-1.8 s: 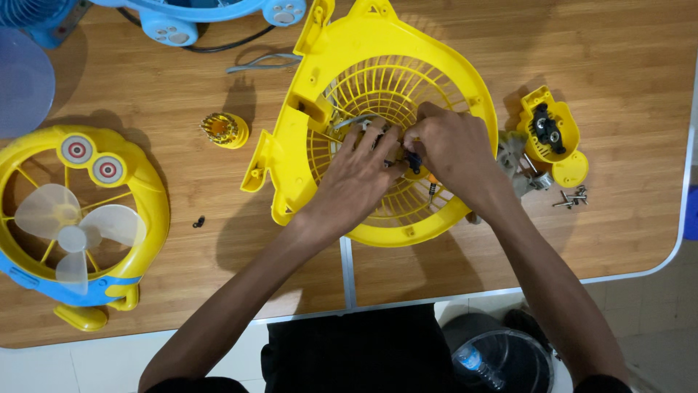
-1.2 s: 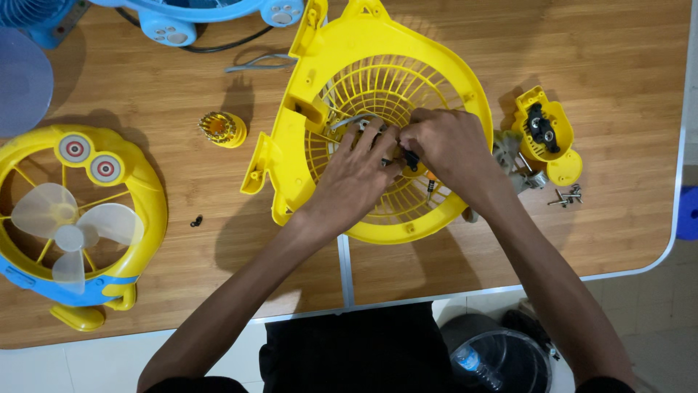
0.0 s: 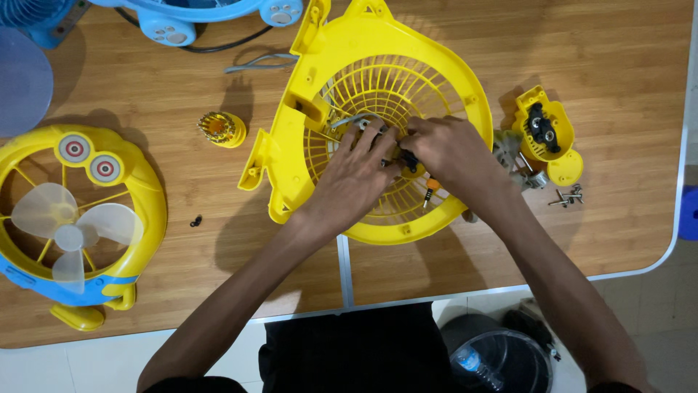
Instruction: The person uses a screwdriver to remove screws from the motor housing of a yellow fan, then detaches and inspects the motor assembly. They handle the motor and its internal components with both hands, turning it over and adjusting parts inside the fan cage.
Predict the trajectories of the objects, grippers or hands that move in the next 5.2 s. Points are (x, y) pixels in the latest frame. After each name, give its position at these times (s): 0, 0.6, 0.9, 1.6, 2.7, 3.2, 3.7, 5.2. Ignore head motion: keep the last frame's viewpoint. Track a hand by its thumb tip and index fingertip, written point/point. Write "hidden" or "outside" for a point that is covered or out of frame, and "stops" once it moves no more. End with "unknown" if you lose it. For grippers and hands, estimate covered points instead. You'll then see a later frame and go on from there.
orange and black screwdriver: (434, 181) (434, 181) (434, 181) (434, 181) (429, 171) (422, 151) (431, 128) (489, 142)
metal fan motor: (375, 139) (374, 138) (374, 138) (373, 145) (373, 145) (373, 145) (373, 145) (389, 148)
small silver screw: hidden hidden hidden (413, 133) hidden hidden (385, 123) (429, 127)
left hand: (388, 178)/(393, 171) (389, 178)/(390, 169) (384, 179)/(391, 166) (409, 143)/(409, 123) (391, 146)/(396, 131) (380, 135)/(383, 120) (375, 130)/(377, 117) (406, 153)/(413, 143)
right hand: (420, 153)/(410, 148) (415, 148)/(415, 148) (416, 151)/(410, 142) (417, 137)/(413, 130) (444, 183)/(415, 166) (424, 158)/(418, 145) (428, 140)/(422, 118) (470, 149)/(480, 129)

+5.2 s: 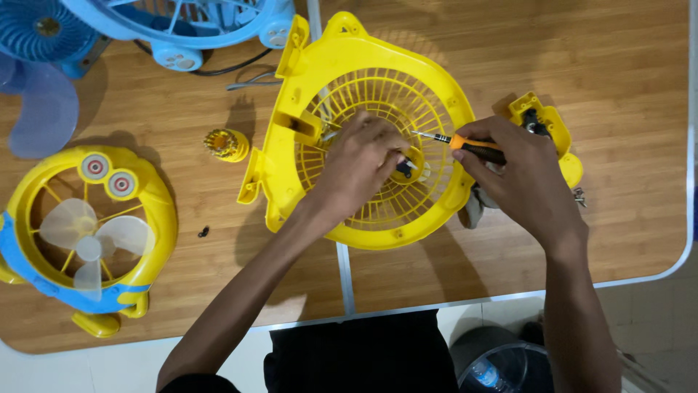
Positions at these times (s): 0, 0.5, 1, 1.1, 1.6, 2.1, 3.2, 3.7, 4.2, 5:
orange and black screwdriver: (467, 145) (461, 147) (431, 155) (426, 155) (421, 153) (420, 152) (419, 152) (424, 154) (422, 154) (418, 155)
metal fan motor: (376, 154) (367, 148) stops
left hand: (398, 159)/(404, 149) (389, 184)/(402, 164) (385, 189)/(398, 164) (382, 188)/(398, 164) (379, 187)/(396, 166) (379, 188)/(396, 164) (385, 180)/(393, 167) (383, 184)/(394, 167) stops
right hand: (456, 153)/(466, 133) (454, 157)/(457, 140) (430, 162)/(438, 157) (427, 163)/(436, 156) (425, 157)/(436, 155) (424, 154)/(436, 156) (419, 160)/(430, 153) (413, 159)/(436, 154) (414, 157)/(420, 149) (428, 163)/(427, 141)

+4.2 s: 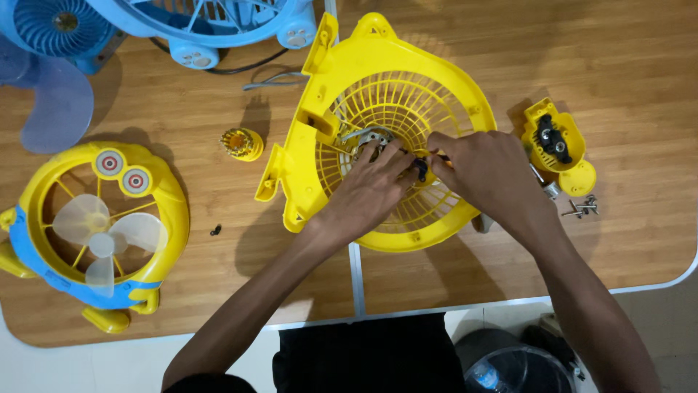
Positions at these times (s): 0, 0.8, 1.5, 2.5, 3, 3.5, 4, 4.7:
orange and black screwdriver: (438, 157) (434, 157) (427, 154) (421, 154) (425, 156) (427, 146) (431, 141) (425, 150)
right hand: (430, 160)/(436, 152) (444, 166)/(443, 144) (427, 159)/(438, 129) (418, 154)/(432, 142) (426, 170)/(437, 148) (416, 156)/(443, 139) (417, 142)/(449, 138) (419, 162)/(429, 136)

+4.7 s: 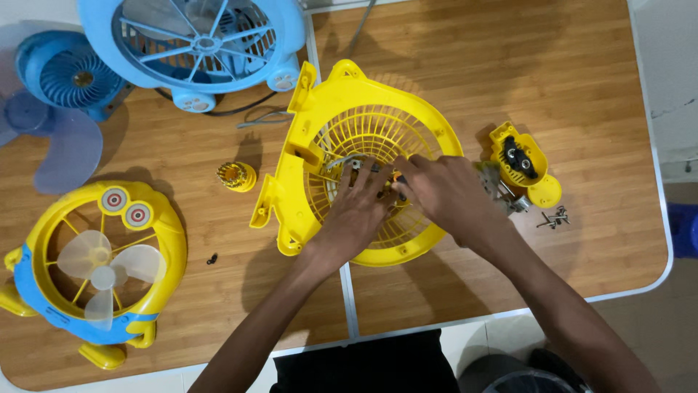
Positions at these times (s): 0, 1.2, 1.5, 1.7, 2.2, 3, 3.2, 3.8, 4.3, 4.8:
metal fan motor: (366, 176) (366, 174) (366, 175) (366, 175) (365, 175) (381, 187) stops
left hand: (383, 215)/(392, 192) (380, 212)/(390, 196) (381, 212)/(395, 191) (383, 214)/(389, 199) (385, 212)/(395, 191) (408, 181)/(402, 160) (414, 180)/(402, 168) (415, 187)/(410, 171) (415, 189)/(407, 176) (415, 191)/(417, 172)
right hand: (396, 189)/(402, 167) (395, 188)/(396, 164) (399, 188)/(412, 168) (396, 196)/(398, 174) (402, 192)/(407, 169) (398, 188)/(410, 173) (401, 191)/(407, 169) (407, 188)/(412, 165) (404, 192)/(414, 173) (408, 189)/(420, 169)

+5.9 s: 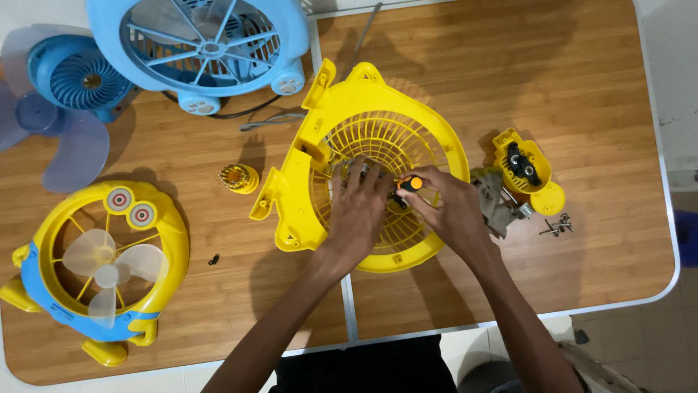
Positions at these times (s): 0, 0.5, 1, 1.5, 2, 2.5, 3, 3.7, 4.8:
orange and black screwdriver: (411, 184) (409, 180) (411, 183) (420, 178) (410, 177) (402, 186) stops
left hand: (374, 208)/(387, 175) (367, 212)/(388, 173) (370, 219)/(394, 172) (373, 208)/(394, 174) (389, 211)/(403, 194) (374, 207)/(389, 186) (374, 205)/(389, 188) (368, 212)/(384, 187) (373, 207)/(389, 181)
right hand: (399, 193)/(408, 172) (399, 192)/(402, 174) (401, 193)/(408, 172) (403, 183)/(416, 168) (406, 189)/(402, 161) (438, 218)/(408, 181) (411, 194)/(401, 178) (413, 194)/(406, 179) (397, 200)/(402, 180)

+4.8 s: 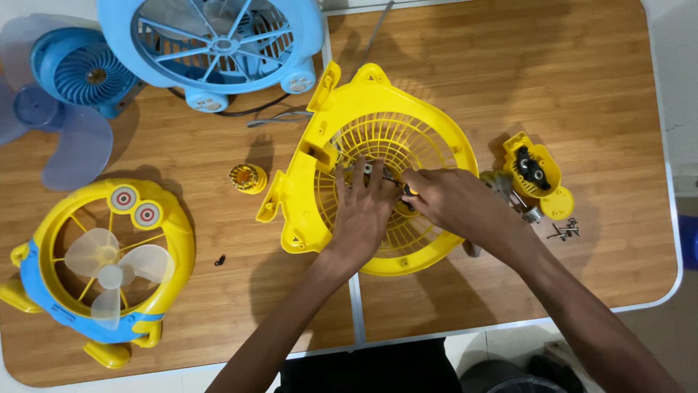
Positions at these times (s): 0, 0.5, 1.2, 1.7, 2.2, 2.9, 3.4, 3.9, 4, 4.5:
orange and black screwdriver: (410, 189) (424, 188) (442, 206) (439, 207) (435, 206) (436, 205) (425, 207) (429, 203) (427, 203) hidden
left hand: (381, 209)/(398, 183) (378, 212)/(402, 189) (395, 202)/(404, 192) (396, 197)/(398, 190) (394, 202)/(404, 192) (379, 212)/(407, 195) (370, 213)/(406, 190) (371, 212)/(404, 188) (369, 210)/(402, 189) (377, 208)/(404, 185)
right hand: (407, 203)/(413, 183) (421, 197)/(420, 182) (432, 217)/(440, 199) (429, 220)/(437, 201) (427, 218)/(434, 201) (447, 216)/(437, 197) (430, 215)/(435, 206) (428, 212)/(438, 195) (453, 223)/(432, 191) (443, 217)/(431, 204)

